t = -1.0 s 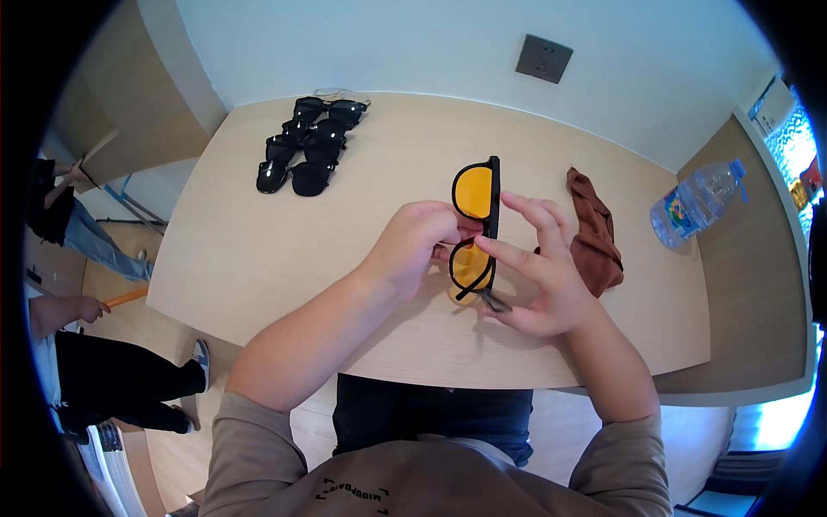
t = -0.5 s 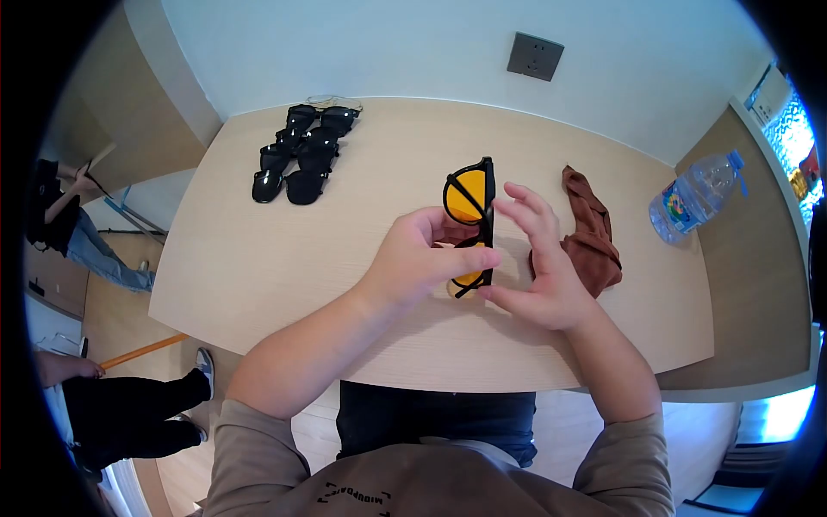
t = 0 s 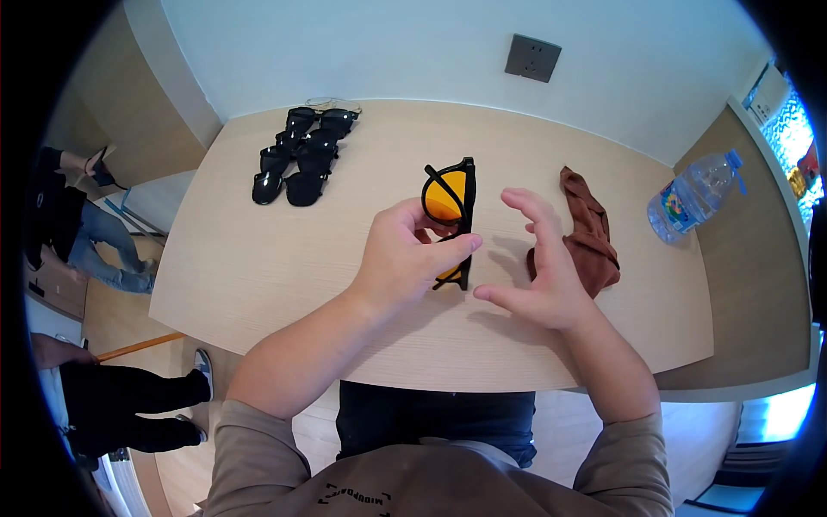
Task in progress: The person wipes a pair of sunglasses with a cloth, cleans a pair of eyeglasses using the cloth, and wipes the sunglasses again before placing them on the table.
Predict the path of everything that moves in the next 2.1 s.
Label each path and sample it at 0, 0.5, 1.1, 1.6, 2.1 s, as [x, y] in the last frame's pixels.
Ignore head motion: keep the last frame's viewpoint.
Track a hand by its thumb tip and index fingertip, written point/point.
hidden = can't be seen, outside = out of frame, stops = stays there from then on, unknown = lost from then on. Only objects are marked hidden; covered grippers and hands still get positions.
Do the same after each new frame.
black-framed sunglasses with yellow lenses: [455, 225] [450, 242] [461, 249] [511, 180] [561, 136]
left hand: [476, 239]/[458, 226] [456, 258]/[453, 227] [459, 261]/[458, 234] [475, 280]/[466, 219] [480, 275]/[468, 217]
right hand: [483, 292]/[508, 197] [494, 283]/[520, 207] [485, 273]/[494, 231] [540, 197]/[533, 164] [582, 148]/[579, 128]

